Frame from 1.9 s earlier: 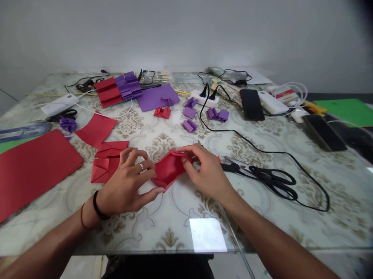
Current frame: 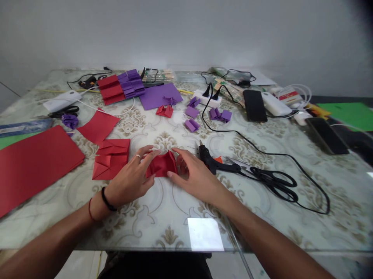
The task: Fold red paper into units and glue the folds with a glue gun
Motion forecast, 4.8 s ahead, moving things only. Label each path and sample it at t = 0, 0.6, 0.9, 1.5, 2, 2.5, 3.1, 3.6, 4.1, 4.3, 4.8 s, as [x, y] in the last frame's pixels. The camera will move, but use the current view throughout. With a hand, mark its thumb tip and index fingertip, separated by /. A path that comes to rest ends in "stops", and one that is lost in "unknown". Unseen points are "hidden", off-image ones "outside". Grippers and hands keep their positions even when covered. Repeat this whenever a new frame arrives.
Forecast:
small red folded paper unit: [162, 164] [160, 168] [161, 168] [165, 176] [164, 176] [153, 179] [153, 181] [153, 182] [155, 176] [148, 158] [130, 147]
long red folded paper piece: [111, 159] [111, 159] [111, 159] [110, 161] [136, 195] [136, 191] [136, 195] [138, 195] [142, 187] [142, 187] [149, 186]
black hot glue gun: [211, 160] [211, 160] [211, 160] [211, 160] [211, 160] [211, 160] [211, 160] [211, 160] [209, 163] [209, 162] [216, 154]
left hand: [149, 172]/[161, 152] [158, 177]/[157, 170] [154, 176]/[161, 163] [116, 164]/[112, 149] [131, 195]/[147, 185] [148, 198]/[144, 176] [148, 201]/[144, 183] [148, 202]/[146, 182] [146, 193]/[148, 169] [137, 168]/[135, 152] [147, 208]/[159, 188]
right hand: [169, 172]/[170, 150] [168, 175]/[162, 166] [166, 175]/[158, 169] [167, 179]/[159, 160] [166, 172]/[171, 172] [157, 178]/[157, 179] [157, 183]/[154, 179] [160, 188]/[152, 178] [222, 170]/[214, 158] [219, 168]/[209, 156] [207, 158]/[208, 161]

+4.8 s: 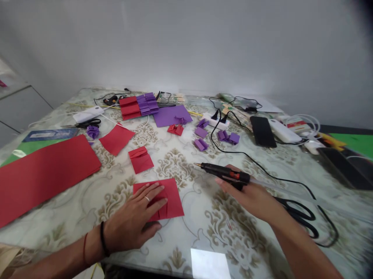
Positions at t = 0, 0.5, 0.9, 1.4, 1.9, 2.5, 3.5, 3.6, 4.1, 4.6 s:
long red folded paper piece: [159, 200] [167, 199] [167, 193] stops
black hot glue gun: [226, 174] [201, 186] [201, 191] [202, 193] [209, 193] [222, 194] [223, 195] [223, 193] [222, 199] hidden
left hand: [155, 223]/[168, 203] [163, 221]/[176, 204] [166, 219]/[176, 200] [166, 218]/[176, 201] [163, 220]/[176, 201] [161, 215]/[176, 200] [161, 207]/[175, 196] stops
right hand: [218, 178]/[219, 181] [188, 186]/[193, 191] [191, 189]/[194, 194] [190, 191]/[195, 194] [198, 192]/[205, 196] [212, 194]/[217, 198] [214, 195]/[223, 199] [209, 191]/[219, 196] [209, 197]/[221, 203] unknown

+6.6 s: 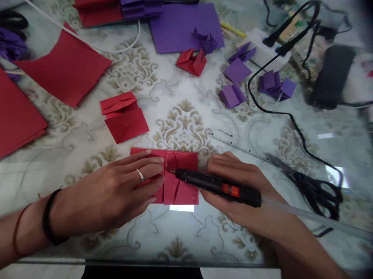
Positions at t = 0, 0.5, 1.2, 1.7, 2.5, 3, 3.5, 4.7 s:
black hot glue gun: [219, 187] [229, 206] [230, 221] [235, 222] [264, 212] [230, 175] [232, 178] [241, 219]
left hand: [155, 193]/[165, 186] [151, 192]/[166, 186] [151, 201]/[162, 197] [151, 200]/[162, 199] [149, 199]/[162, 196] stops
right hand: [201, 183]/[212, 193] [208, 199]/[221, 209] [211, 212]/[220, 220] [216, 215]/[227, 222] [240, 212]/[251, 218] [200, 173]/[212, 181] [205, 175]/[222, 186] [217, 216]/[230, 223]

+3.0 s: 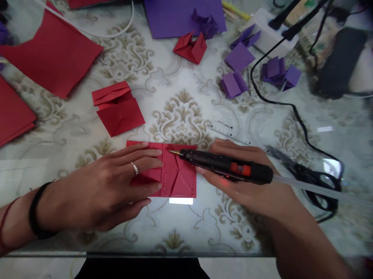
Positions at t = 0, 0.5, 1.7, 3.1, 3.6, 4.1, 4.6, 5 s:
small red folded paper unit: [118, 109] [118, 109] [118, 109] [118, 109] [118, 109] [118, 109] [118, 109] [105, 115]
black hot glue gun: [227, 167] [230, 169] [236, 211] [254, 171] [251, 184] [288, 145] [269, 143] [269, 143]
left hand: [145, 195]/[158, 191] [144, 196]/[157, 190] [144, 196]/[157, 192] [144, 195]/[159, 189] [145, 196]/[160, 190] [143, 195]/[159, 192] [145, 200]/[157, 194] [145, 205]/[158, 193]
right hand: [197, 166]/[209, 174] [202, 168]/[219, 179] [214, 208]/[227, 215] [225, 166]/[246, 179] [226, 179]/[243, 193] [271, 149]/[278, 148] [161, 116]/[151, 91] [112, 123]/[94, 99]

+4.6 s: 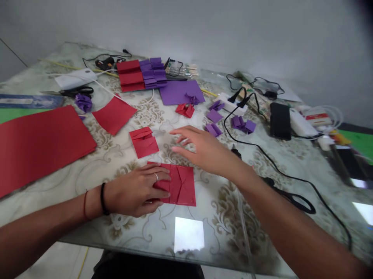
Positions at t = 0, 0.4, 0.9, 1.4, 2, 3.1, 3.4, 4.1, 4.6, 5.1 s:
small red folded paper unit: [144, 143] [137, 145] [139, 139] [145, 145] [142, 152] [192, 175] [188, 182] stops
left hand: [163, 201]/[170, 199] [162, 205]/[170, 200] [162, 207]/[170, 199] [162, 207]/[170, 200] [161, 206]/[171, 199] [162, 205]/[172, 198] [162, 205]/[172, 199] [163, 205]/[171, 199] [163, 203]/[165, 199] [168, 196]/[175, 189]
right hand: [174, 147]/[168, 135] [141, 150]/[133, 136] [139, 127]/[141, 122] [141, 143]/[142, 129] [135, 151]/[139, 142] [190, 170]/[187, 168] [186, 176]/[182, 173] [186, 178]/[182, 174] stops

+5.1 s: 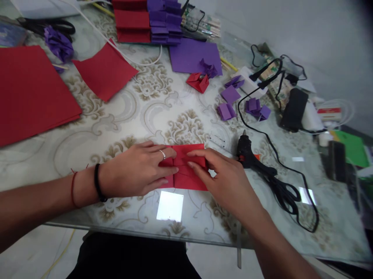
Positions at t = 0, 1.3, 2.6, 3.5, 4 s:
small red folded paper unit: [189, 167] [189, 166] [192, 167] [201, 180] [201, 186]
long red folded paper piece: [168, 166] [168, 166] [168, 166] [167, 184] [167, 192]
left hand: [168, 179]/[176, 171] [171, 177]/[175, 169] [179, 182]/[200, 163] [186, 170]/[176, 178] [183, 174]/[176, 185]
right hand: [191, 162]/[187, 158] [202, 168]/[196, 156] [205, 164]/[203, 144] [211, 167]/[204, 179] [209, 172]/[209, 187]

